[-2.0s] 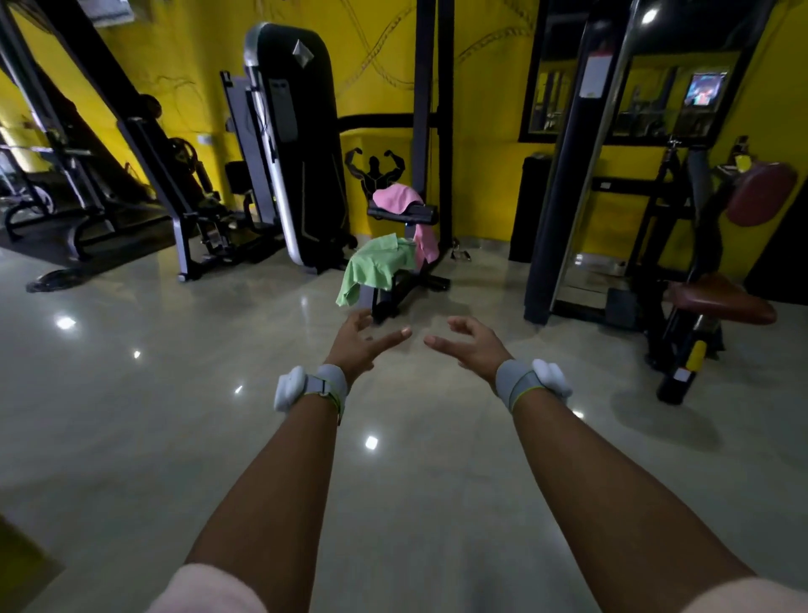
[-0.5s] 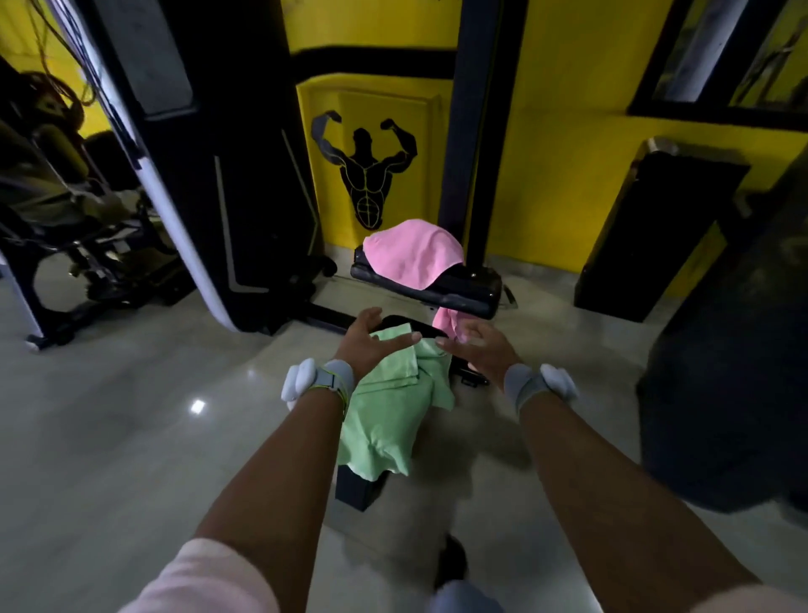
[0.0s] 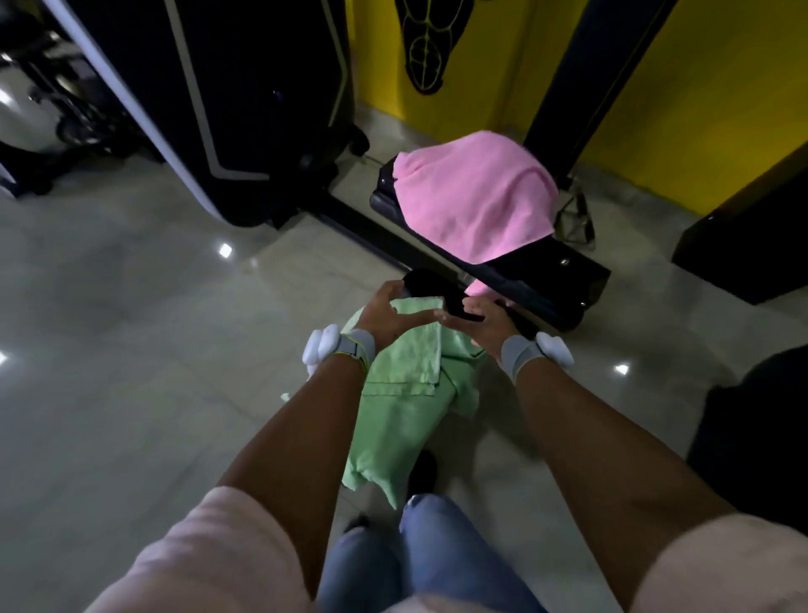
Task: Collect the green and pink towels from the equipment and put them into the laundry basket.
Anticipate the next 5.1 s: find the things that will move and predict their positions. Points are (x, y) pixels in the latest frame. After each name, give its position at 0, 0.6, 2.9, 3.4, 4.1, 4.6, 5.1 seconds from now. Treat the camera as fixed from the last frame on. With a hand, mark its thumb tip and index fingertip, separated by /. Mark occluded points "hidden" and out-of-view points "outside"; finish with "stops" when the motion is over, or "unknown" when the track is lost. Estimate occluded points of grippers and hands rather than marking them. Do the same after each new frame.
green towel: (404, 392) (400, 390) (248, 221) (208, 163) (195, 211) (355, 230) (576, 155)
left hand: (437, 308)/(407, 282) (434, 329)/(419, 305) (121, 234)/(154, 250) (165, 168)/(178, 158) (29, 191)/(214, 153) (322, 131)/(335, 127) (522, 122)/(507, 121)
right hand: (438, 316)/(458, 303) (422, 328)/(436, 315) (272, 110)/(317, 137) (325, 98)/(329, 143) (294, 155)/(210, 176) (419, 164)/(396, 174) (635, 125)/(653, 128)

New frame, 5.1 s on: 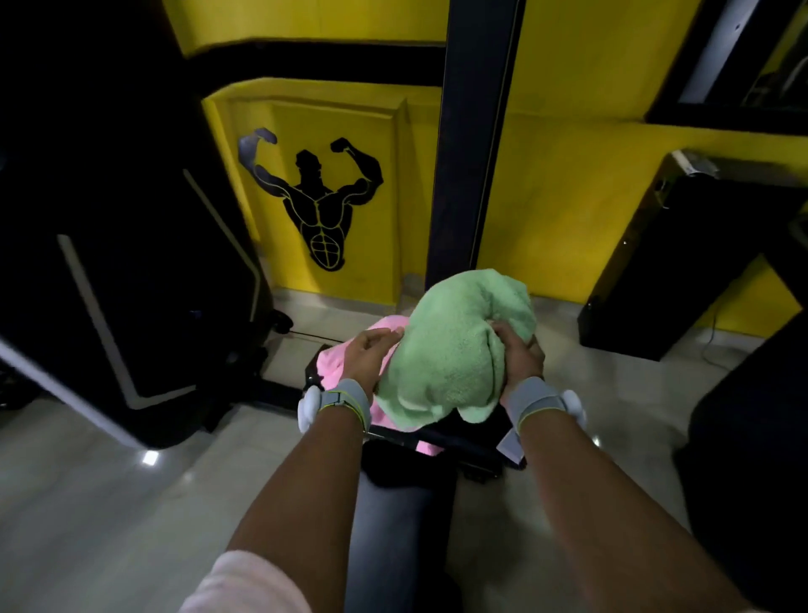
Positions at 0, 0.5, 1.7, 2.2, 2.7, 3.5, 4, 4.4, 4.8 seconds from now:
green towel: (452, 348) (444, 339) (226, 534) (79, 583) (114, 605) hidden hidden hidden hidden
pink towel: (347, 363) (360, 353) outside outside outside hidden hidden hidden hidden
left hand: (403, 334)/(392, 334) (421, 313)/(359, 330) outside unknown
right hand: (481, 325)/(495, 318) (457, 314)/(470, 313) (256, 464)/(292, 434) (19, 546)/(58, 502) (11, 539)/outside unknown

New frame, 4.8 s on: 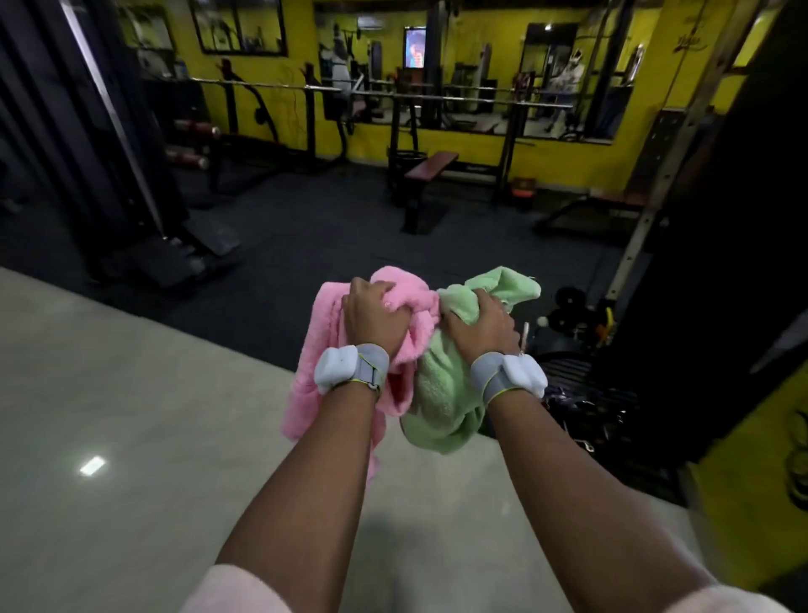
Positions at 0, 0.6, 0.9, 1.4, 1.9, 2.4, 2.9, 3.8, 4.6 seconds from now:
green towel: (448, 373) (423, 221) (420, 177) (401, 147) (398, 125) (387, 123) (389, 116) (411, 116) (413, 168)
pink towel: (356, 344) (388, 199) (390, 165) (379, 138) (379, 117) (371, 114) (377, 109) (406, 112) (401, 166)
left hand: (396, 300)/(394, 301) (400, 176)/(401, 169) (398, 146)/(401, 141) (385, 123)/(387, 117) (384, 106)/(385, 103) (377, 103)/(379, 105) (381, 102)/(382, 101) (405, 110)/(407, 109) (403, 166)/(403, 169)
right hand: (443, 296)/(460, 292) (427, 176)/(437, 177) (420, 143)/(429, 143) (402, 120)/(409, 122) (396, 105)/(402, 106) (387, 106)/(392, 108) (391, 103)/(396, 104) (414, 108)/(419, 108) (412, 166)/(416, 169)

